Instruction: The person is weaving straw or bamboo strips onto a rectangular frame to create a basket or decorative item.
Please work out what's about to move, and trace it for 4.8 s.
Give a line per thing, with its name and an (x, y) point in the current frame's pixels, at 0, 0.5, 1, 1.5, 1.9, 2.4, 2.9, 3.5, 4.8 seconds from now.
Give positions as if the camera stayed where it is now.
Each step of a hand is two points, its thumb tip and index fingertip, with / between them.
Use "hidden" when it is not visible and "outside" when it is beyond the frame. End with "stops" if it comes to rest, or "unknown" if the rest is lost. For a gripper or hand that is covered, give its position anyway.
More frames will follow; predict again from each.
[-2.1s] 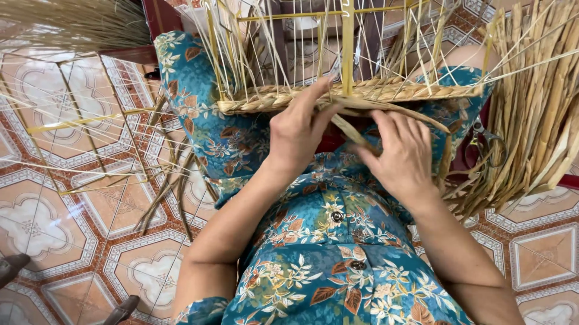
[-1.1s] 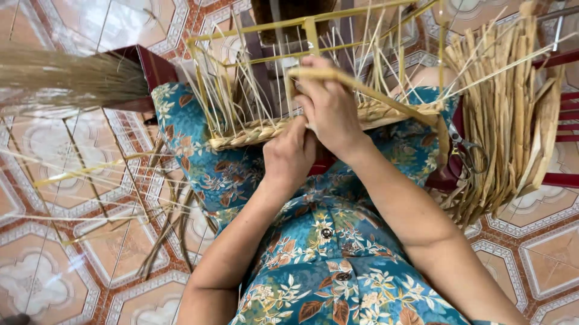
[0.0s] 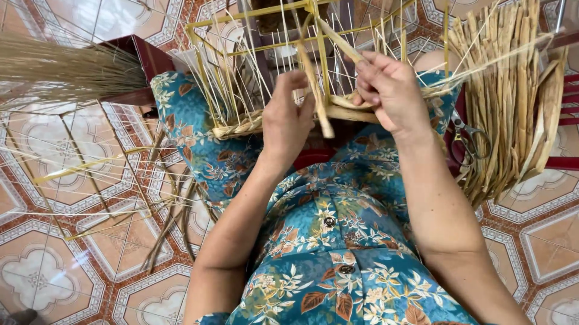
rectangular yellow basket frame with woven base: (321, 68) (322, 66) (318, 66) (313, 66) stops
dried straw strip: (342, 43) (345, 66) (347, 96) (410, 154) (409, 141) (426, 51) (377, 55) (434, 124) (390, 112)
dried straw strip: (353, 115) (353, 115) (353, 115) (353, 115) (343, 135) (345, 123) (365, 131) stops
left hand: (314, 97)/(304, 79) (315, 118)/(320, 102) (313, 122)/(317, 103) (306, 120)/(309, 101) (301, 112)/(317, 97) (327, 105)/(321, 97) (320, 95)/(319, 92) (332, 112)/(341, 102) (327, 104)/(328, 89)
right hand: (367, 63)/(357, 55) (379, 104)/(366, 95) (396, 149)/(382, 143) (500, 156)/(497, 158) (368, 167)/(370, 144) (383, 128)/(372, 111) (353, 110)/(340, 105) (426, 118)/(411, 115) (381, 93)/(376, 91)

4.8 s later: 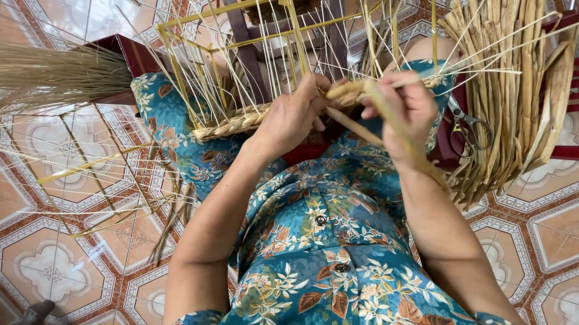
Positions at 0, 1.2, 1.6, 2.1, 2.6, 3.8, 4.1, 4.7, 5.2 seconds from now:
dried straw strip: (389, 108) (344, 127) (412, 116) (432, 123) (456, 132) (405, 133) (405, 133) (381, 105) (446, 99)
dried straw strip: (357, 128) (357, 128) (357, 128) (383, 124) (420, 132) (440, 136) (464, 63) (400, 123) (400, 123)
left hand: (323, 100)/(324, 86) (340, 106)/(342, 93) (339, 100)/(334, 94) (341, 110)/(343, 97) (343, 106)/(341, 99) (352, 82)/(353, 88) (336, 95)/(327, 87) (361, 105)/(364, 98) (359, 102)/(359, 94)
right hand: (379, 89)/(374, 87) (379, 105)/(381, 107) (489, 130)/(475, 129) (401, 137)/(398, 127) (364, 100)/(359, 85) (406, 86)/(414, 67) (481, 88)/(466, 86) (378, 112)/(377, 99) (397, 95)/(394, 88)

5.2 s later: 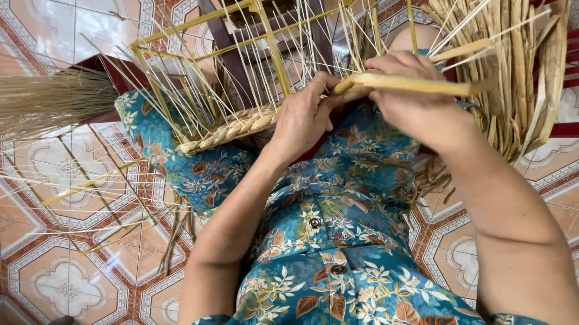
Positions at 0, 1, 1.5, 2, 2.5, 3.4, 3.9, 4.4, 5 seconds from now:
dried straw strip: (416, 85) (395, 19) (439, 63) (419, 94) (414, 103) (402, 124) (402, 124) (402, 124) (429, 110)
dried straw strip: (461, 50) (461, 50) (461, 50) (461, 50) (392, 104) (436, 101) (436, 87) (398, 85) hidden
left hand: (336, 97)/(335, 89) (340, 87)/(338, 86) (347, 91)/(343, 88) (356, 99)/(357, 88) (361, 102)/(362, 97) (353, 82)/(351, 77) (366, 94)/(368, 83) (361, 86)/(361, 80) (377, 95)/(377, 85)
right hand: (372, 85)/(368, 78) (369, 102)/(367, 83) (371, 82)/(378, 75) (398, 94)/(407, 92) (419, 108)/(415, 100) (437, 73)/(428, 78) (409, 107)/(417, 84) (411, 99)/(420, 94) (423, 105)/(420, 95)

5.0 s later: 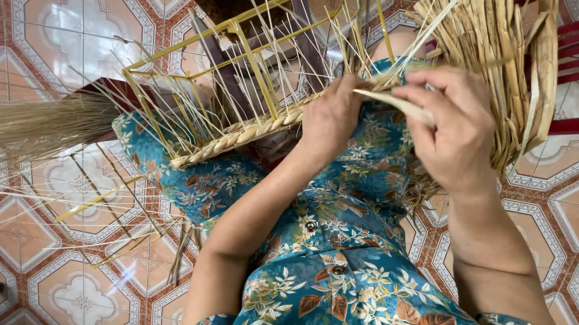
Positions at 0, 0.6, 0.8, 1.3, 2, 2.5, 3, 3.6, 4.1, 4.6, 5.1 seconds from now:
dried straw strip: (407, 108) (414, 14) (401, 48) (413, 79) (419, 89) (464, 18) (403, 87) (487, 68) (461, 82) (456, 42) (433, 78)
dried straw strip: hidden hidden hidden hidden (396, 111) (399, 97) (387, 102) (387, 102) (393, 107) (400, 93) (404, 11)
left hand: (363, 97)/(363, 87) (359, 79)/(353, 73) (362, 82)/(356, 77) (367, 90)/(366, 70) (368, 78)/(364, 72) (373, 81)/(366, 78) (370, 78)/(365, 72) (382, 88)/(378, 76) (386, 77)/(387, 72) (390, 88)/(383, 84) (384, 77)/(375, 74)
right hand: (404, 104)/(400, 95) (398, 82)/(385, 77) (394, 91)/(384, 79) (397, 79)/(412, 75) (425, 106)/(412, 105) (421, 75)/(417, 68) (400, 84)/(393, 65) (410, 72)/(424, 72) (410, 109)/(404, 107) (417, 83)/(417, 75) (386, 58)/(392, 39)

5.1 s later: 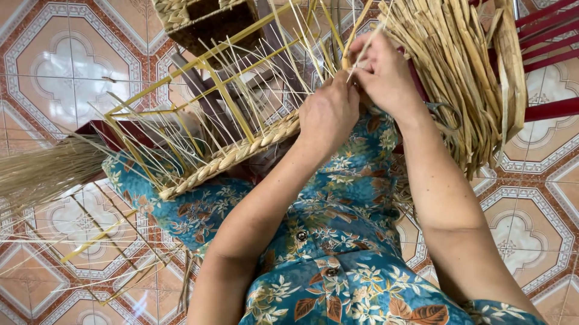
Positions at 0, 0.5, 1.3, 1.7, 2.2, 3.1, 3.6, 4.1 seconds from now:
rectangular yellow basket frame with woven base: (240, 107) (240, 106) (235, 110) (240, 107) (235, 106) (231, 106) (199, 124) (198, 147)
dried straw strip: (391, 85) (377, 116) (377, 116) (387, 99) (345, 119) (138, 220) (195, 236) (161, 282)
dried straw strip: (359, 25) (358, 37) (439, 83) (405, 81) (372, 122) (250, 270) (244, 279) (242, 298)
left hand: (353, 86)/(345, 83) (337, 80)/(330, 75) (339, 98)/(352, 77) (346, 88)/(356, 76) (363, 71)/(351, 58) (148, 201)/(134, 204) (161, 221)/(143, 211) (158, 216)/(155, 210)
right hand: (354, 67)/(356, 50) (376, 78)/(370, 64) (453, 80)/(455, 74) (404, 102)/(400, 95) (375, 77)/(373, 64) (356, 109)/(335, 83) (317, 138)/(320, 107) (199, 218)/(177, 205)

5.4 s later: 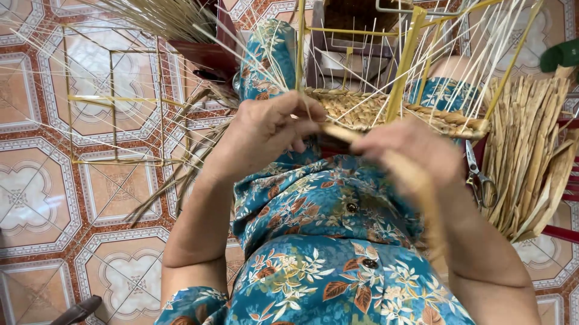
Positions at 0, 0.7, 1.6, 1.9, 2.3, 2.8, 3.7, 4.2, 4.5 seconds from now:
rectangular yellow basket frame with woven base: (394, 77) (398, 67) (397, 78) (404, 69) (381, 78) (384, 84) (374, 86) stops
dried straw strip: (407, 172) (438, 133) (463, 40) (499, 123) (462, 165) (401, 171) (393, 179) (404, 165) (404, 165)
dried straw strip: hidden hidden hidden (359, 155) (334, 142) (351, 173) (347, 180) (334, 157) (334, 157)
dried straw strip: hidden hidden hidden hidden hidden (573, 161) outside (507, 151) (393, 175)
left hand: (313, 119)/(317, 113) (328, 115)/(328, 104) (325, 113)/(323, 111) (341, 136)/(349, 116) (322, 110)/(329, 111) (289, 105)/(289, 109) (289, 113)/(296, 131) (297, 162)/(292, 145) (350, 191)/(349, 168)
right hand: (365, 153)/(355, 145) (343, 116)/(345, 102) (350, 142)/(351, 131) (346, 114)/(364, 97) (377, 148)/(388, 142) (565, 162)/(566, 156) outside unknown

